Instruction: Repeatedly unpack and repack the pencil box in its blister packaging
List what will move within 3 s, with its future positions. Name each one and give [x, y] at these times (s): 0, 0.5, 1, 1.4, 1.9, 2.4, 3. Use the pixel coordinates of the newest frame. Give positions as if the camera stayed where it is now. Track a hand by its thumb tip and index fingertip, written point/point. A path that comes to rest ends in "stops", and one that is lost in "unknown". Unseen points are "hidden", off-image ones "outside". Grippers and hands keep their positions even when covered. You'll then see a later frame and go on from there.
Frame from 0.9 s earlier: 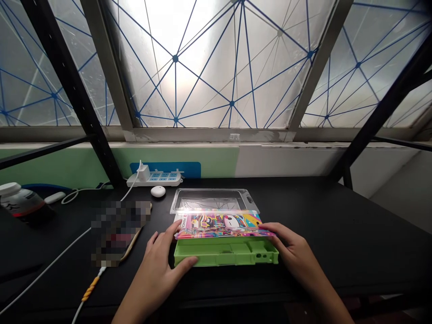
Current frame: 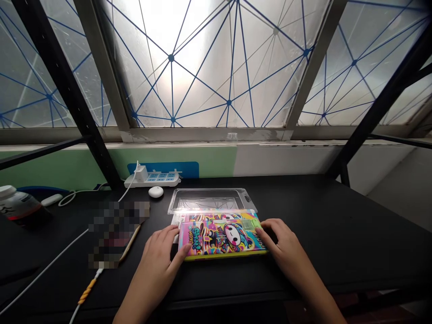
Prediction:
colorful cartoon pencil box with green interior: [223, 239] [215, 239] [216, 234] [217, 230] [219, 236] [220, 236] [220, 231]
left hand: [185, 244]/[183, 231] [192, 255]/[180, 214] [190, 249]/[179, 211] [190, 236]/[179, 209] [189, 244]/[180, 218] [179, 241]/[180, 220] [180, 239]/[178, 216]
right hand: [258, 229]/[258, 230] [219, 230]/[220, 224] [214, 218]/[217, 220] [217, 209]/[219, 211] [254, 264]/[250, 253] [262, 241]/[253, 226] [266, 236]/[256, 225]

